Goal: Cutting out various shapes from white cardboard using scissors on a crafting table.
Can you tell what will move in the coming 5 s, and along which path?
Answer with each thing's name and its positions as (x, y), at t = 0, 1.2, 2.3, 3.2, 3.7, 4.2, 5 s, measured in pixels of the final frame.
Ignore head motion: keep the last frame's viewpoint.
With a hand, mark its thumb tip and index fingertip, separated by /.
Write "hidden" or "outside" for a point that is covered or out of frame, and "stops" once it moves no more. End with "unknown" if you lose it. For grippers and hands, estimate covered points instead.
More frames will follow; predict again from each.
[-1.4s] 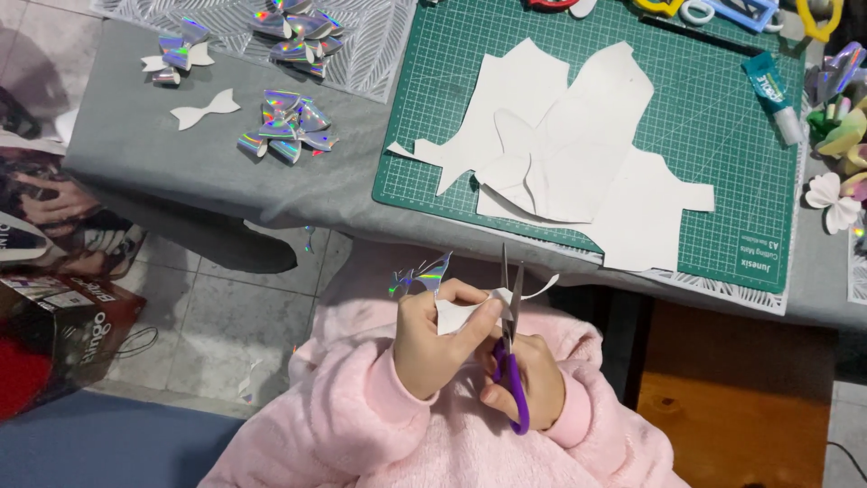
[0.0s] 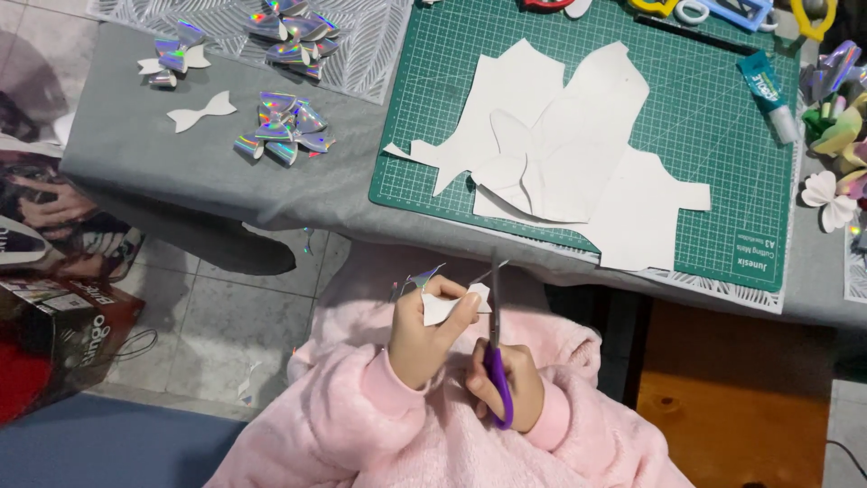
purple-handled scissors: (494, 348) (502, 379) (491, 355) stops
white bow-shaped cutout with holographic back: (452, 304) (471, 272) (478, 285) (478, 281) (480, 280) stops
left hand: (471, 301)/(470, 304) (468, 296)/(469, 289) (478, 311)/(477, 307) (480, 305)/(475, 285) (477, 301)/(471, 264) (477, 305)/(478, 263) (481, 289)/(484, 254)
right hand: (467, 372)/(483, 383) (483, 427)/(486, 400) (475, 407)/(476, 387) (477, 408)/(486, 392) (473, 403)/(485, 387) stops

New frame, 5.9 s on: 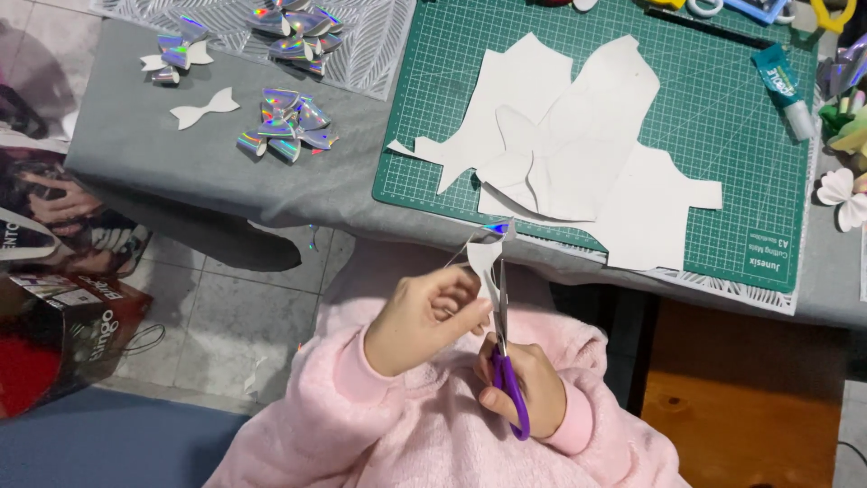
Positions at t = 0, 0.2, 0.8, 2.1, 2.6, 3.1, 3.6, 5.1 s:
white bow-shaped cutout with holographic back: (486, 274) (487, 273) (491, 275) (493, 283) (494, 286) (496, 292) (494, 294) (492, 298)
left hand: (483, 310)/(480, 291) (485, 307)/(487, 308) (487, 305)/(487, 311) (481, 312)/(481, 320) (481, 305)/(484, 308) (482, 313)/(484, 317) (482, 311)/(481, 308) (484, 309)/(481, 306)

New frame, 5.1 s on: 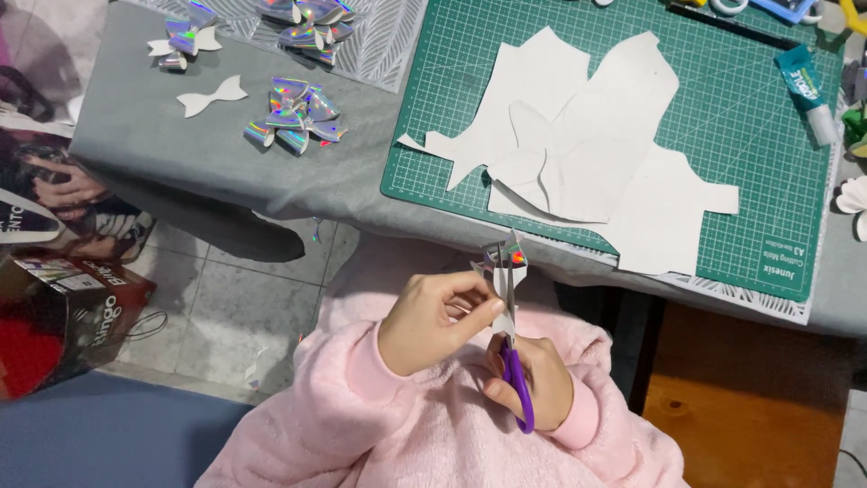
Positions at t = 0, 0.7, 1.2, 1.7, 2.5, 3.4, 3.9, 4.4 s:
purple-handled scissors: (511, 342) (517, 344) (515, 344) (513, 344) (512, 347) (520, 351) (524, 353) (562, 294)
white bow-shaped cutout with holographic back: (504, 296) (515, 301) (515, 301) (513, 302) (509, 306) (503, 322) (488, 319) (499, 312)
right hand: (482, 388)/(502, 375) (502, 398)/(498, 371) (497, 390)/(498, 371) (494, 386)/(493, 368) (492, 392)/(500, 378) (501, 400)/(517, 386) (499, 400)/(522, 394) (515, 315)/(518, 306)

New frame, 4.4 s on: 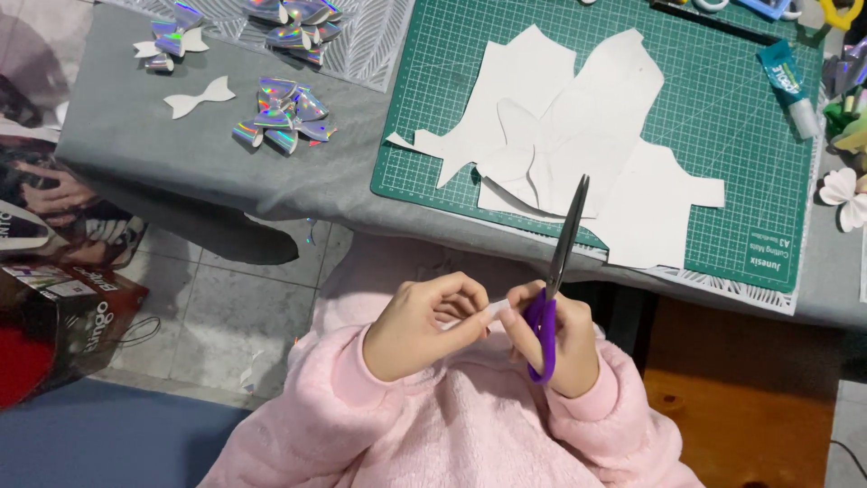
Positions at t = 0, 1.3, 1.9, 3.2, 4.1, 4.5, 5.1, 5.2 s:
purple-handled scissors: (550, 291) (496, 342) (501, 347) (501, 343) (504, 340) (496, 342) (505, 334) (508, 333)
white bow-shaped cutout with holographic back: (488, 312) (463, 294) (465, 294) (468, 305) (475, 307) (465, 310) (282, 123) (281, 114)
left hand: (486, 319)/(481, 311) (477, 301)/(474, 294) (479, 302)/(475, 296) (482, 301)/(483, 297) (488, 304)/(489, 297) (474, 306)/(474, 302) (287, 128)/(273, 127) (289, 112)/(275, 108)
right hand: (504, 314)/(507, 305) (476, 404)/(487, 368) (477, 403)/(498, 379) (476, 395)/(492, 374) (477, 387)/(496, 373) (471, 378)/(487, 381) (483, 372)/(494, 371) (483, 371)/(495, 369)

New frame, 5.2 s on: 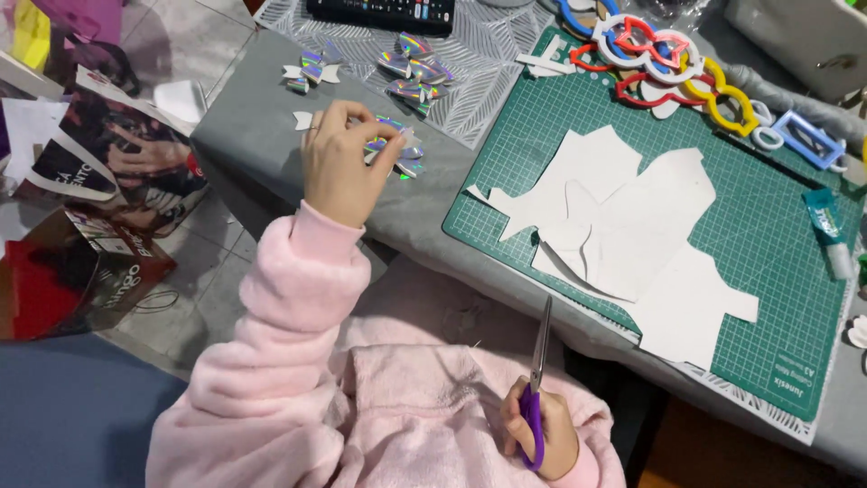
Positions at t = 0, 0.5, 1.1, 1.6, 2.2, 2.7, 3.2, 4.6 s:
purple-handled scissors: (534, 385) (554, 383) (556, 397) (554, 394) (553, 392) (553, 392) (573, 399) (618, 373)
white bow-shaped cutout with holographic back: (394, 142) (469, 258) (518, 320) (525, 331) (523, 332) (522, 328) hidden (418, 165)
narrow white cardboard strip: (592, 253) (592, 253) (592, 253) (592, 253) (592, 253) (592, 253) (592, 253) (595, 283)
left hand: (402, 143)/(392, 137) (464, 256)/(462, 236) (507, 335)/(529, 309) (517, 351)/(544, 323) (516, 355)/(544, 323) (510, 354)/(540, 319) (431, 167)/(426, 152) (592, 283)/(590, 272)
right hand: (504, 416)/(513, 418) (564, 404)/(540, 409) (551, 454)/(563, 425) (550, 452)/(571, 423) (544, 450)/(570, 425) (539, 441)/(568, 424) (553, 445)/(577, 430) (584, 394)/(584, 393)

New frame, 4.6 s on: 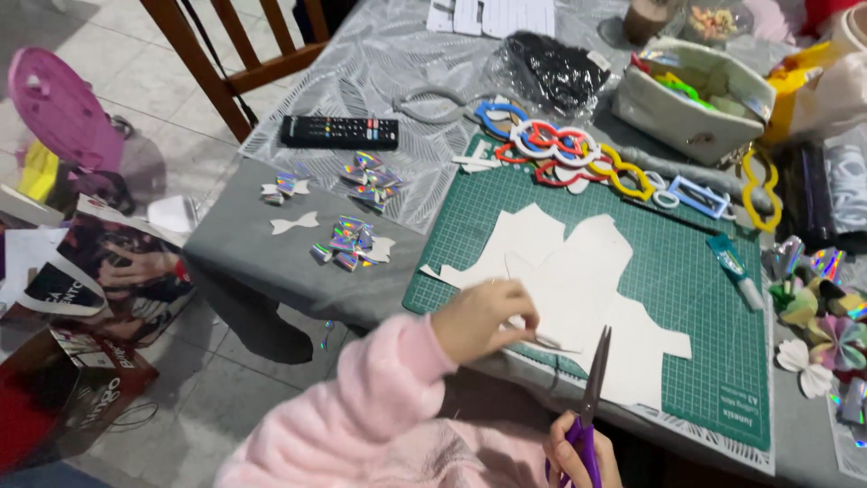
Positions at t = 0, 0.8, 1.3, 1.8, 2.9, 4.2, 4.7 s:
purple-handled scissors: (585, 423) (516, 381) (539, 386) (554, 377) (493, 438) (488, 450) (533, 428)
narrow white cardboard strip: (531, 335) (479, 372) (473, 371) (469, 358) (471, 385) (459, 399) (488, 408)
left hand: (531, 336)/(528, 326) (478, 381)/(474, 373) (485, 392)/(482, 387) (482, 373)/(487, 375) (485, 394)/(488, 395) (472, 411)/(477, 403) (481, 434)/(483, 425)
right hand: (556, 450)/(559, 450) (480, 401)/(488, 397) (502, 395)/(501, 395) (511, 382)/(508, 372) (466, 474)/(469, 450) (459, 480)/(475, 479) (494, 439)/(500, 437)

